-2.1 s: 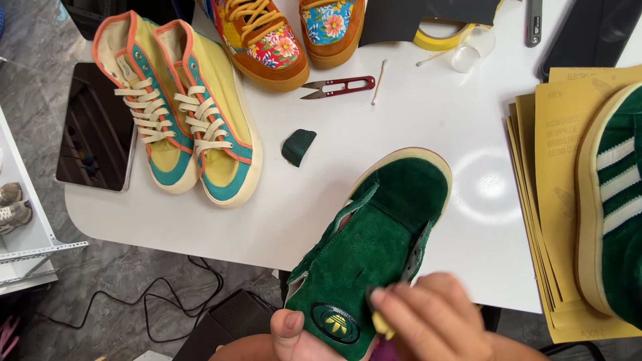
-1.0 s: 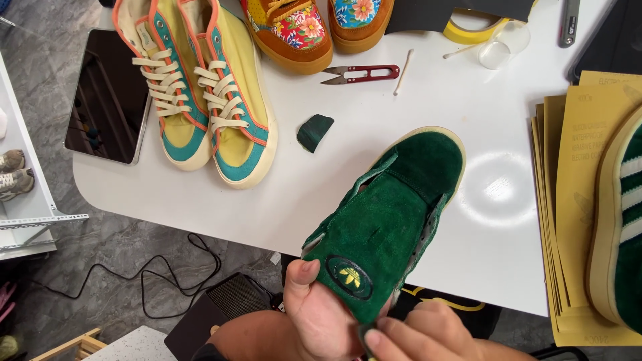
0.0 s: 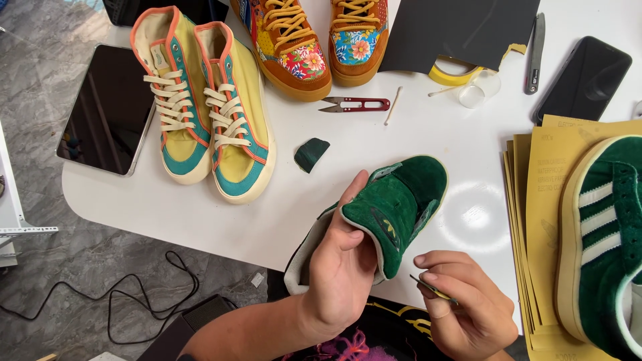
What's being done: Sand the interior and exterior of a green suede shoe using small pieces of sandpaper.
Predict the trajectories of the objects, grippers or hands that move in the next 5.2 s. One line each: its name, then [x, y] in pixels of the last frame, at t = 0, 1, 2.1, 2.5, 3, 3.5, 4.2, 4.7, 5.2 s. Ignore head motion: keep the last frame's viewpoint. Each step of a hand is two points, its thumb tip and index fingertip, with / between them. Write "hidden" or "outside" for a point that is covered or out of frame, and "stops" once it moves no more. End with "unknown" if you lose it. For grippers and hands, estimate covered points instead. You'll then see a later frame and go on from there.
green suede sneaker with white stripes: [376, 216] [375, 216] [367, 192] [379, 191] [378, 193] [393, 192] [409, 173] [419, 182] [425, 182]
small folded sandpaper piece with yellow back: [434, 290] [471, 254] [403, 268] [421, 289] [451, 339] [448, 287] [448, 276] [436, 286] [416, 277]
left hand: [351, 230]/[369, 175] [366, 189]/[405, 160] [384, 274]/[344, 207] [378, 280]/[341, 214] [311, 347]/[343, 288] [348, 254]/[361, 237] [361, 224]/[383, 202] [378, 235]/[401, 217] [384, 238]/[399, 206]
right hand: [427, 278]/[430, 268] [463, 255]/[461, 243] [417, 269]/[405, 256] [426, 290]/[422, 272] [451, 339]/[443, 341] [435, 292]/[434, 282] [442, 282]/[438, 274] [441, 283]/[443, 269] [424, 282]/[422, 263]

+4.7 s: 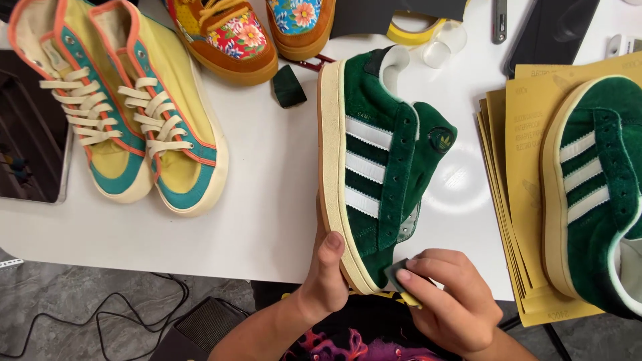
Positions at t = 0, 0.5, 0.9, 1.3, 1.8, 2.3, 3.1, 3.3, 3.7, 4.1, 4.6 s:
green suede sneaker with white stripes: [375, 165] [379, 166] [379, 164] [381, 166] [383, 166] [380, 167] [379, 167] [383, 165] [360, 163] [364, 164] [374, 162]
small folded sandpaper piece with yellow back: [401, 281] [379, 274] [378, 286] [385, 290] [384, 289] [380, 289] [407, 282] [410, 280] [397, 291] [399, 290] [398, 281]
left hand: [334, 233]/[362, 204] [337, 238]/[356, 195] [336, 241]/[339, 176] [339, 243]/[338, 173] [333, 241]/[342, 170] [332, 239]/[339, 167] [334, 243]/[334, 169] [340, 244]/[337, 171] [322, 247]/[322, 173] [326, 251]/[326, 174] [336, 251]/[331, 175]
right hand: [406, 276]/[405, 263] [389, 277]/[383, 260] [387, 279]/[377, 260] [385, 294]/[376, 271] [381, 290]/[374, 271] [382, 287]/[375, 268] [403, 291]/[401, 283] [397, 288]/[401, 283] [388, 302]/[389, 292] [390, 299]/[391, 289] [388, 290]/[394, 280]

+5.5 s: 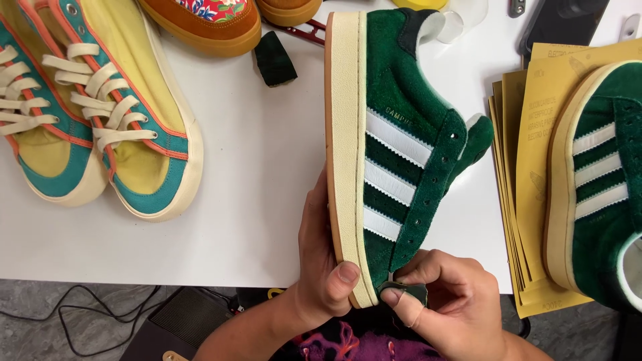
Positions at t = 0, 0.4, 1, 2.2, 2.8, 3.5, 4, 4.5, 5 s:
green suede sneaker with white stripes: [395, 155] [391, 156] [391, 154] [375, 146] [373, 146] [362, 145] [359, 145] [357, 146] [365, 149]
small folded sandpaper piece with yellow back: [406, 293] [403, 289] [403, 290] [404, 286] [404, 283] [407, 280] [407, 277] [406, 263] [407, 266]
left hand: [351, 263]/[332, 164] [345, 258]/[332, 161] [348, 253]/[335, 158] [349, 263]/[323, 166] [353, 264]/[325, 168] [351, 262]/[322, 171] [350, 264]/[336, 195] [336, 259]/[371, 229] [326, 256]/[367, 219]
right hand: [392, 294]/[402, 288] [388, 293]/[400, 288] [385, 290]/[396, 286] [386, 287]/[392, 287] [389, 284]/[394, 286] [389, 281]/[396, 286] [390, 280]/[394, 283] [388, 269]/[391, 271] [391, 272]/[390, 274]

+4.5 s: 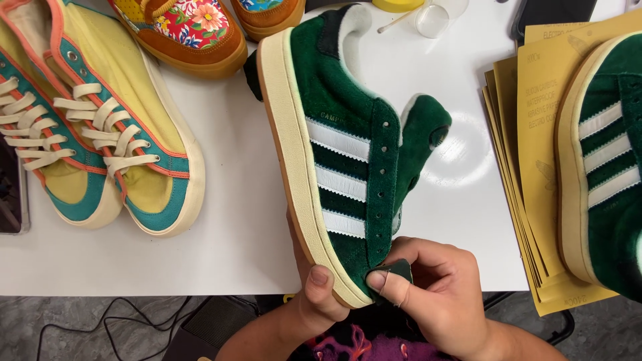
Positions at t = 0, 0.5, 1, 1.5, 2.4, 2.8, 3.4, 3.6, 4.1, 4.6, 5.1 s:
green suede sneaker with white stripes: [343, 158] [352, 160] [357, 161] [365, 157] [366, 153] [363, 153] [359, 155] [360, 156] [358, 157] [344, 160] [343, 157]
small folded sandpaper piece with yellow back: [395, 271] [395, 274] [391, 287] [397, 286] [396, 286] [390, 294] [381, 297] [397, 290] [390, 287] [393, 278] [387, 279]
left hand: [325, 270]/[366, 236] [317, 267]/[362, 227] [309, 264]/[369, 226] [320, 262]/[368, 222] [311, 253]/[353, 205] [305, 253]/[353, 205] [300, 249]/[354, 210] [300, 248]/[352, 208] [322, 265]/[347, 205] [323, 274]/[316, 188] [305, 265]/[354, 224]
right hand: [377, 277]/[382, 279] [379, 281]/[380, 282] [377, 292]/[379, 289] [380, 288]/[383, 285] [379, 290]/[383, 283] [381, 290]/[382, 284] [375, 299]/[380, 287] [376, 294]/[381, 284] [378, 287]/[381, 285] [375, 281]/[380, 283] [375, 281]/[376, 278]

